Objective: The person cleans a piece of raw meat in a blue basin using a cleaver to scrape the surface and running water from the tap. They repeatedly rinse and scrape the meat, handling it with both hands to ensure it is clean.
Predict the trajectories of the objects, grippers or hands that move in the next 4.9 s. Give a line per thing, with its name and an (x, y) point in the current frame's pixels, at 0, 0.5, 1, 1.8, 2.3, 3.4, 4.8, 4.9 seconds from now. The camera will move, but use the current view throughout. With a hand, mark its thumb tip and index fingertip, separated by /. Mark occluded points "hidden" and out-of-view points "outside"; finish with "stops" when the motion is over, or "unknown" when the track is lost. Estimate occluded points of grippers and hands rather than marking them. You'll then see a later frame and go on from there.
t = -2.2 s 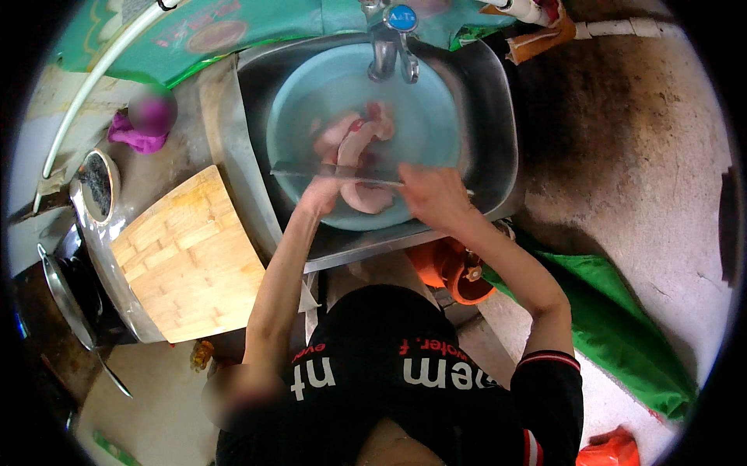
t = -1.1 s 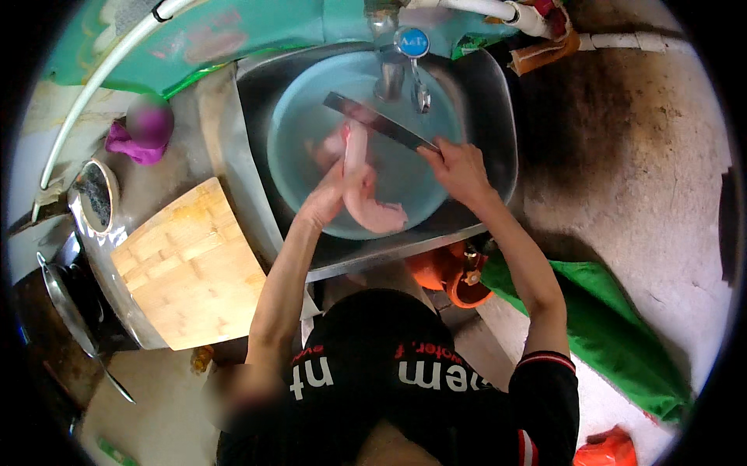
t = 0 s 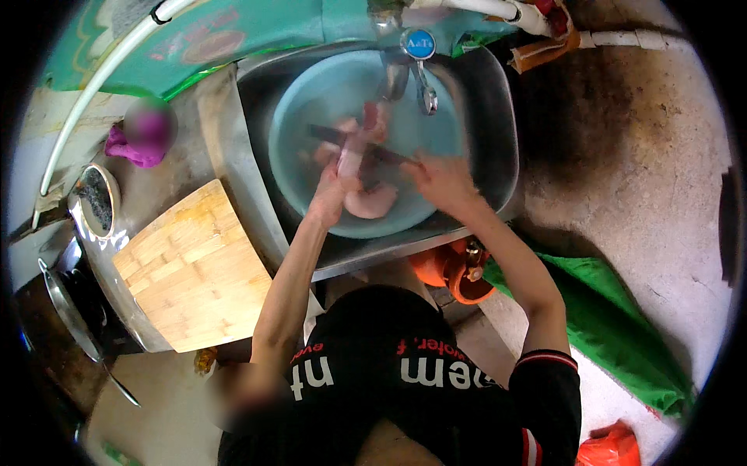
steel cleaver: (360, 144) (372, 116) (365, 158) (378, 121) (356, 173) (384, 164) (355, 190) (354, 191)
left hand: (360, 183)/(356, 152) (355, 182)/(361, 157) (357, 182)/(359, 162) (369, 170)/(367, 148) (372, 172)/(365, 150) (374, 192)/(369, 153) (379, 163)/(383, 158) (379, 166)/(381, 158)
right hand: (405, 170)/(416, 160) (407, 154)/(418, 149) (400, 175)/(411, 171) (422, 149)/(436, 151) (416, 178)/(430, 172) (418, 175)/(427, 164) (414, 204)/(427, 195) (416, 202)/(429, 193)

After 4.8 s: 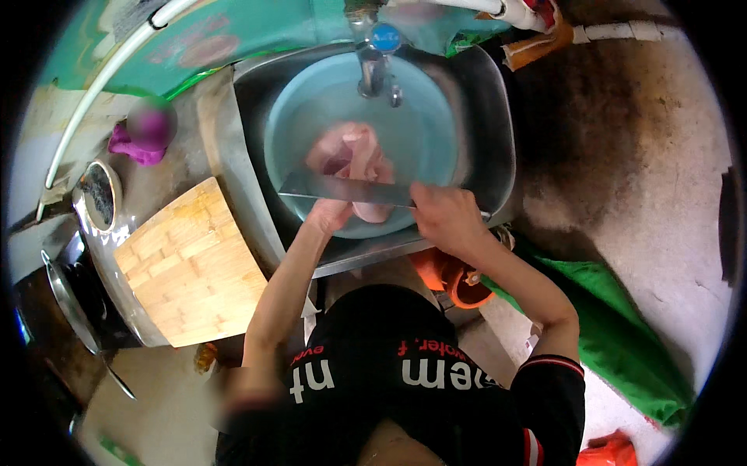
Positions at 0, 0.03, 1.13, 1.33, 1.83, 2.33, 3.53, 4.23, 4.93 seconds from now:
steel cleaver: (348, 190) (347, 191) (374, 137) (373, 139) (403, 171) (362, 168) (216, 218) (397, 113) (339, 111)
strip of raw pork: (357, 165) (356, 165) (358, 173) (361, 171) (357, 156) (349, 172) (330, 148) (365, 160) (343, 165)
left hand: (372, 163)/(378, 159) (372, 166)/(376, 159) (369, 194)/(371, 170) (366, 176)/(376, 166) (376, 172)/(377, 157) (366, 189)/(367, 180) (353, 154)/(359, 143) (377, 166)/(370, 168) (358, 164)/(363, 163)
right hand: (407, 205)/(420, 195) (409, 203)/(422, 194) (423, 164)/(438, 164) (423, 168)/(438, 169) (437, 183)/(455, 181) (422, 187)/(436, 183) (291, 212)/(251, 194) (420, 164)/(423, 156) (394, 158)/(393, 136)

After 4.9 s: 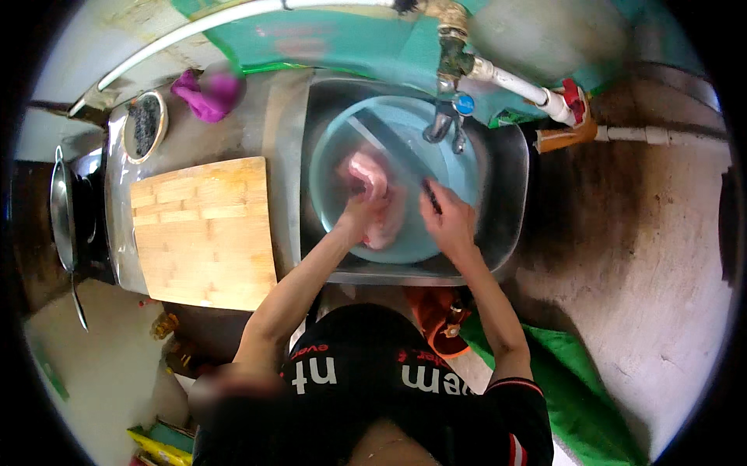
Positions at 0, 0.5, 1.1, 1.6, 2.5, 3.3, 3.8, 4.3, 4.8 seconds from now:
steel cleaver: (391, 144) (214, 189) stops
strip of raw pork: (372, 192) (379, 187) (382, 191) (377, 190) (382, 190) (388, 190) (392, 189) stops
left hand: (386, 196)/(389, 197) (384, 202)/(390, 209) (391, 211)/(393, 198) (389, 194)/(379, 184) (395, 178)/(393, 179) (407, 182)/(403, 170) (413, 186)/(406, 173) (404, 177)/(401, 175) (412, 187)/(406, 181)
right hand: (421, 199)/(426, 180) (259, 212)/(241, 193) (390, 159)/(394, 147) (392, 158)/(400, 149) (399, 152)/(402, 154) (394, 148)/(399, 147) (404, 155)/(399, 161) (405, 153)/(400, 153) (403, 157)/(410, 164)

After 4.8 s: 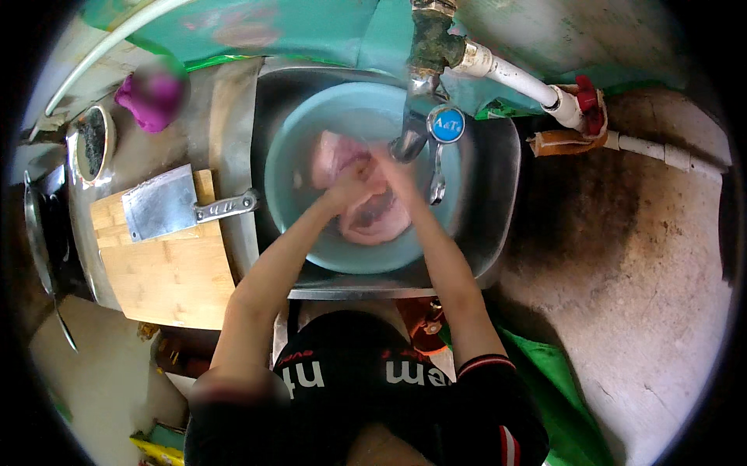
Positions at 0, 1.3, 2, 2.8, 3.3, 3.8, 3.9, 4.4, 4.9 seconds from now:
steel cleaver: (167, 203) (379, 155) (380, 164) (381, 172) (351, 207) (388, 179) (381, 188) (340, 219) (381, 186)
left hand: (384, 183)/(378, 174) (377, 212)/(373, 180) (364, 204)/(369, 179) (361, 209)/(368, 183) (360, 204)/(365, 189) (367, 217)/(372, 196) (367, 222)/(371, 199) (359, 222)/(363, 193) (359, 226)/(368, 197)
right hand: (373, 148)/(382, 154) (417, 222)/(425, 208) (413, 228)/(420, 224) (417, 217)/(425, 212) (407, 225)/(418, 223) (426, 210)/(438, 212) (421, 220)/(435, 221) (405, 238)/(417, 235) (416, 223)/(426, 222)

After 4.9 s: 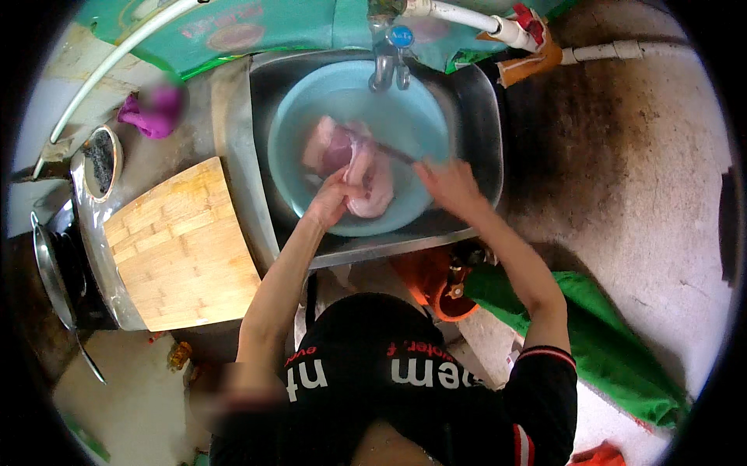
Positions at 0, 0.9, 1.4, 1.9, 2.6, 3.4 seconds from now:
steel cleaver: (376, 146) (360, 173) (392, 135) (363, 159) (359, 130) (347, 146)
left hand: (364, 192)/(367, 167) (352, 184)/(361, 164) (371, 140)/(361, 129) (368, 140)/(365, 144) (356, 157)/(358, 150) (370, 173)/(367, 147)
right hand: (416, 177)/(425, 176) (413, 188)/(423, 185) (429, 162)/(440, 168) (419, 184)/(431, 178) (407, 164)/(420, 164) (404, 175)/(417, 173)

